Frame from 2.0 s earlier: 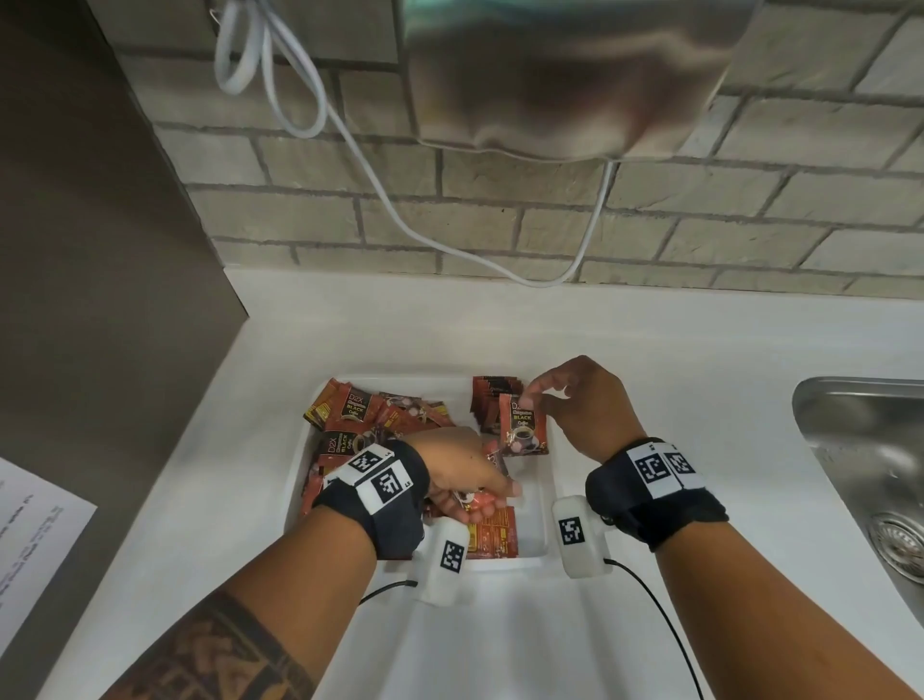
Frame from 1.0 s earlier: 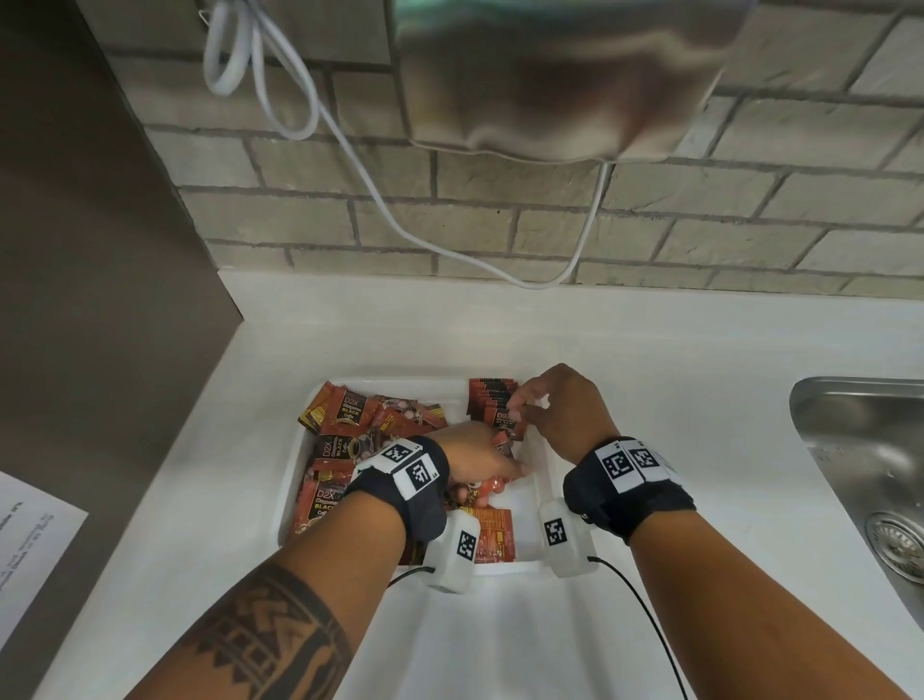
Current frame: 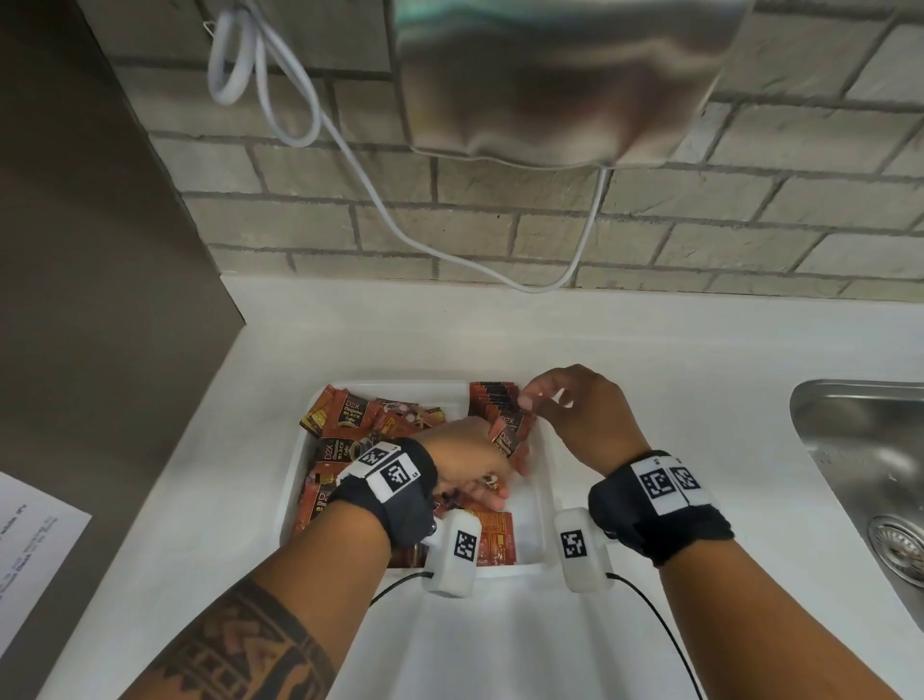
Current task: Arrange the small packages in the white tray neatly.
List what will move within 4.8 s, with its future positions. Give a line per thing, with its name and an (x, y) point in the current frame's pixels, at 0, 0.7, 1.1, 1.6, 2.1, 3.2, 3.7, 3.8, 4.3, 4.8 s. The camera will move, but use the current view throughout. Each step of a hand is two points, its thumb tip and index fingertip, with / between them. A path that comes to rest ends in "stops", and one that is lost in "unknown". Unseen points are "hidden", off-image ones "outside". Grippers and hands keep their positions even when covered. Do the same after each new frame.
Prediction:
orange coffee sachet: (488, 483) (510, 393) (511, 427) (514, 432) (513, 432) (506, 434) (506, 434) (506, 434) hidden hidden
left hand: (517, 478)/(521, 474) (520, 436)/(514, 430) (522, 482)/(515, 468) (527, 464)/(514, 441) (530, 468)/(519, 454) (430, 479)/(460, 455) (436, 493)/(455, 472) (430, 494)/(447, 476) (444, 483)/(466, 472) (471, 475)/(482, 468)
right hand: (523, 398)/(526, 400) (533, 378)/(534, 382) (529, 413)/(523, 420) (528, 421)/(525, 416) (526, 425)/(527, 419) (476, 528)/(472, 482) (470, 539)/(479, 488) (472, 539)/(477, 497) (474, 526)/(478, 485) (500, 476)/(501, 461)

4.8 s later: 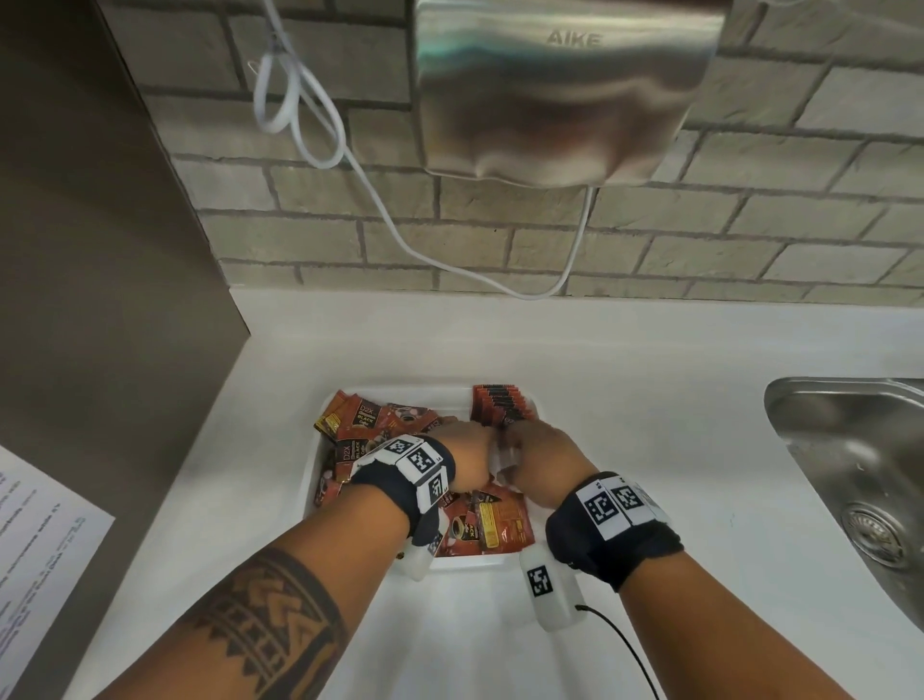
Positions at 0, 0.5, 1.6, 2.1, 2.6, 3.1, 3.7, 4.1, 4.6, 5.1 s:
bunch of orange coffee sachets: hidden hidden hidden hidden (488, 520) (475, 515) (513, 490) (471, 488) (521, 444) (529, 454)
left hand: (478, 470)/(486, 465) (478, 470)/(495, 455) (486, 476)/(508, 459) (462, 504)/(476, 487) (447, 507)/(473, 477) (439, 517)/(463, 479) (442, 495)/(455, 472) (434, 510)/(453, 475) (437, 495)/(439, 502) (473, 487)/(460, 478)
right hand: (506, 469)/(505, 456) (508, 439)/(506, 420) (540, 437)/(528, 435) (505, 522)/(486, 472) (493, 528)/(484, 500) (485, 521)/(483, 509) (518, 495)/(514, 484) (476, 498)/(473, 480) (531, 437)/(531, 431) (538, 444)/(534, 432)

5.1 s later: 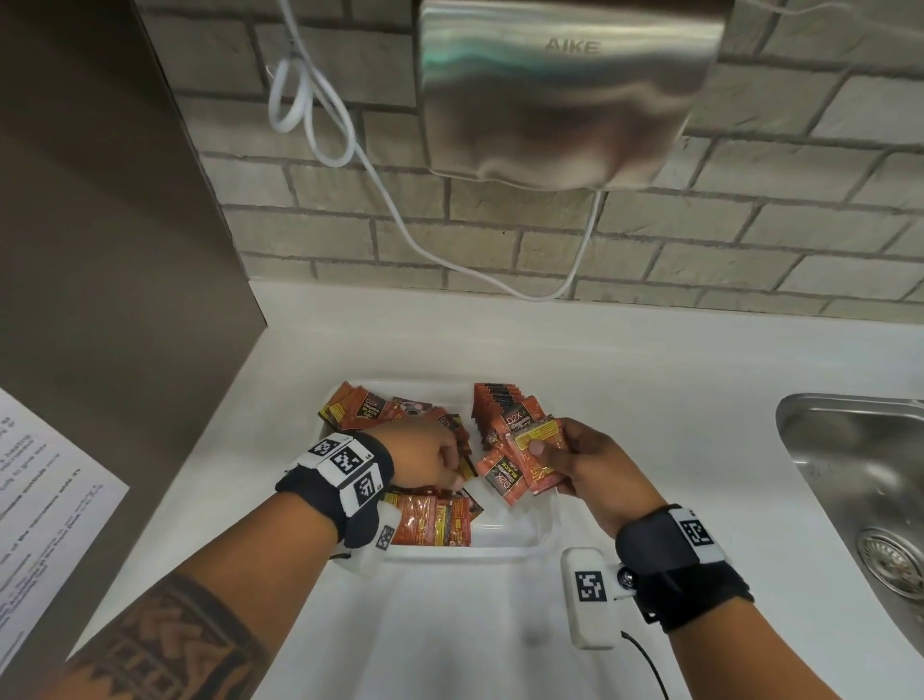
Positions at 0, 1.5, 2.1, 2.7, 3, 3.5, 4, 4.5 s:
bunch of orange coffee sachets: (523, 452) (437, 412) (444, 417) (454, 422) (451, 417) (457, 406) (446, 402) (452, 419)
left hand: (465, 481)/(455, 472) (424, 402)/(440, 360) (454, 417)/(453, 385) (449, 410)/(453, 382) (455, 416)/(450, 383) (460, 412)/(451, 373) (457, 413)/(452, 365) (467, 438)/(467, 397)
right hand: (531, 443)/(530, 432) (466, 435)/(468, 417) (476, 421)/(484, 414) (500, 437)/(483, 412) (508, 406)/(481, 388) (512, 381)/(516, 384) (498, 379)/(501, 361) (489, 385)/(491, 355)

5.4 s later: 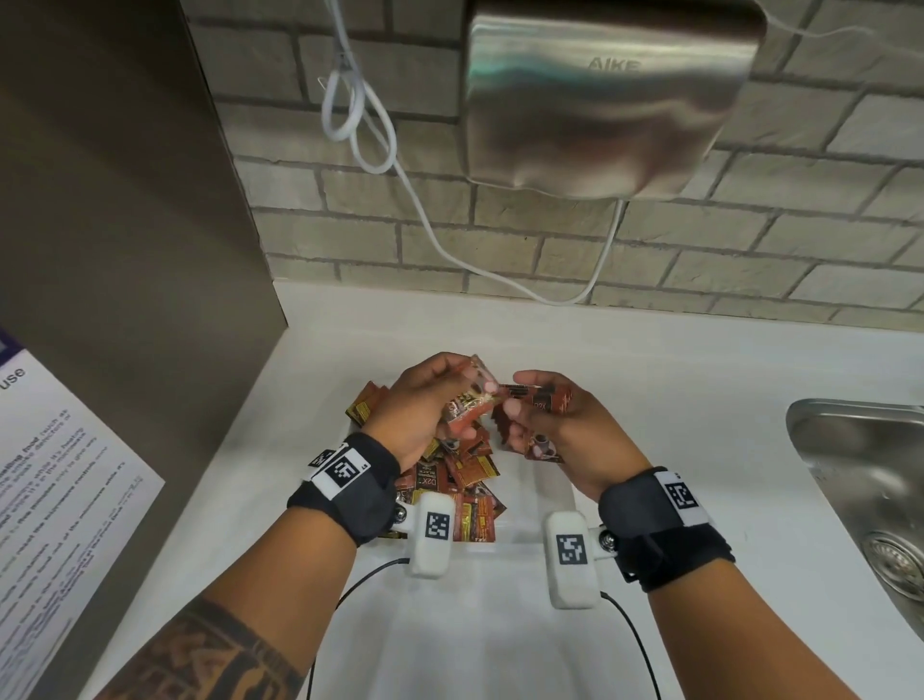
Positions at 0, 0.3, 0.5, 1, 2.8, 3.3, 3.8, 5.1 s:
bunch of orange coffee sachets: (474, 400) (495, 403) (498, 404) (524, 419) (420, 364) (417, 374) (410, 380) (408, 411)
left hand: (474, 376)/(479, 374) (497, 387)/(491, 385) (485, 403)/(489, 375) (489, 413)/(540, 371) (443, 352)/(452, 334) (437, 362)/(446, 345) (430, 369)/(441, 353) (430, 392)/(433, 400)
right hand: (509, 404)/(516, 379) (492, 415)/(497, 389) (494, 410)/(502, 390) (504, 430)/(493, 406) (465, 431)/(469, 442) (457, 427)/(458, 428) (453, 421)/(450, 420) (474, 390)/(469, 390)

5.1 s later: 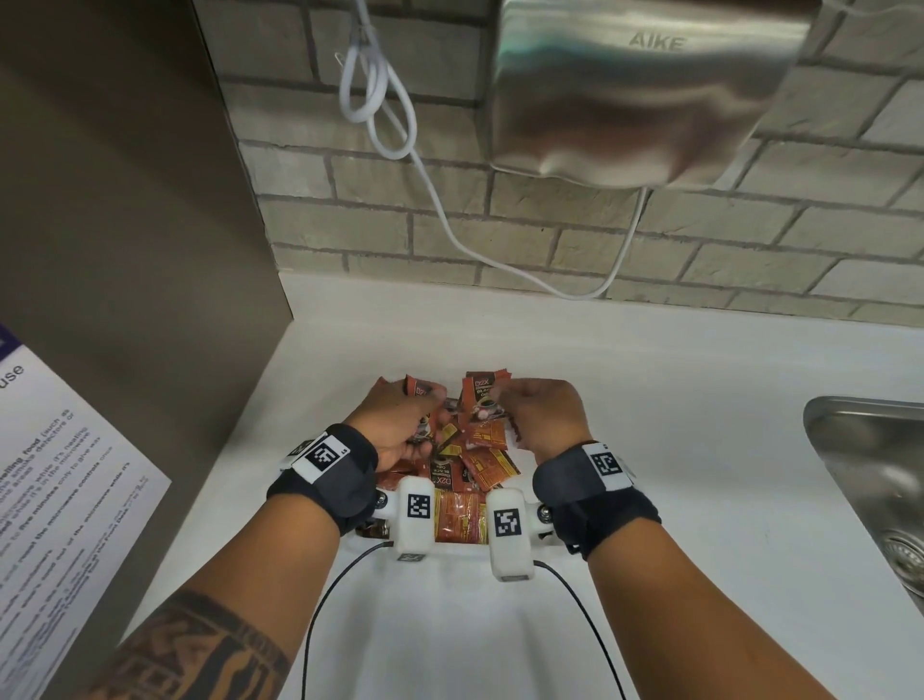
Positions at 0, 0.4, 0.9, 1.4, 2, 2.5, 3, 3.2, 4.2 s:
bunch of orange coffee sachets: (423, 408) (454, 396) (471, 384) (497, 405) (492, 410) (525, 389) (501, 403) (492, 490) (527, 483)
orange coffee sachet: (487, 393) (493, 389) (538, 405) (545, 379) (569, 384) (563, 389) (564, 391) (558, 428) (554, 431)
left hand: (445, 389)/(448, 397) (449, 331)/(485, 371) (475, 364)/(484, 348) (513, 422)/(518, 396) (525, 397)/(535, 374) (557, 405)/(547, 367) (550, 416)/(525, 408) (541, 475)/(515, 486) (567, 471)/(556, 481)
right hand: (492, 388)/(487, 388) (499, 391)/(504, 383) (546, 404)/(526, 396) (524, 386)/(534, 373) (573, 368)/(561, 361) (570, 367)/(565, 369) (583, 372)/(581, 376) (579, 408)/(575, 408) (566, 423)/(564, 415)

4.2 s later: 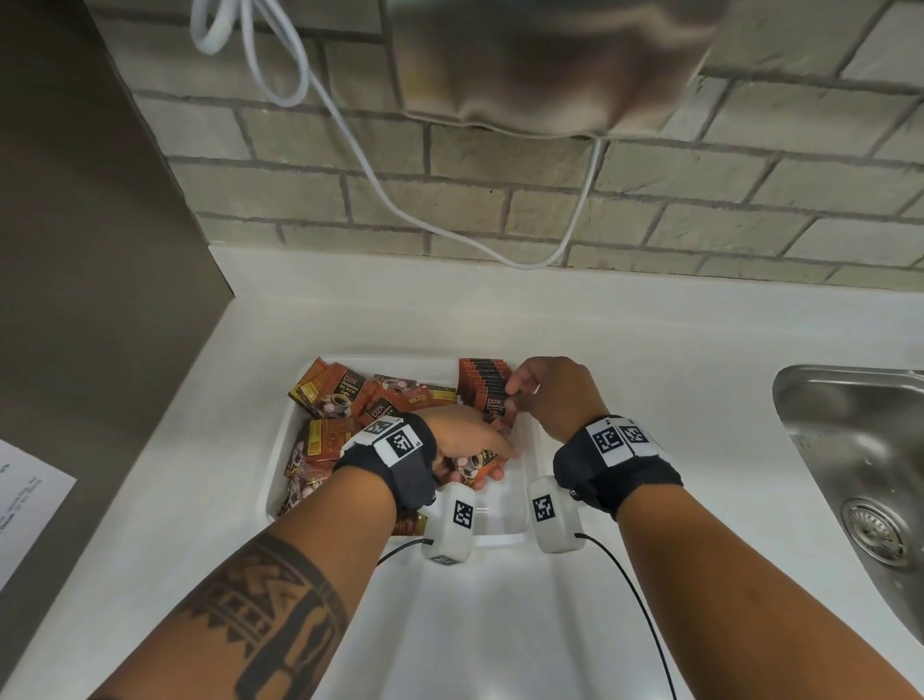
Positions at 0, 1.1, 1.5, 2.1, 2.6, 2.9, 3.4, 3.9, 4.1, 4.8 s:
bunch of orange coffee sachets: (474, 466) (473, 406) (452, 393) (471, 477) (475, 472) (475, 474) (486, 434) (470, 384) (429, 401) (469, 473)
orange coffee sachet: hidden (500, 400) (498, 381) (500, 414) (499, 415) (499, 414) hidden hidden hidden hidden
orange coffee sachet: hidden hidden hidden hidden hidden hidden hidden (496, 391) (504, 389) (499, 419)
left hand: (514, 454)/(505, 464) (514, 433)/(519, 399) (494, 418)/(492, 395) (508, 467)/(494, 481) (513, 458)/(504, 468) (511, 462)/(502, 472) (520, 438)/(516, 427) (510, 428)/(517, 392) (469, 403)/(458, 411) (512, 464)/(498, 474)
right hand: (514, 402)/(512, 394) (505, 386)/(505, 383) (513, 357)/(513, 363) (512, 404)/(501, 409) (513, 403)/(511, 393) (512, 409)/(510, 394) (505, 416)/(509, 408) (516, 383)/(516, 382) (522, 369)/(525, 371) (507, 406)/(506, 409)

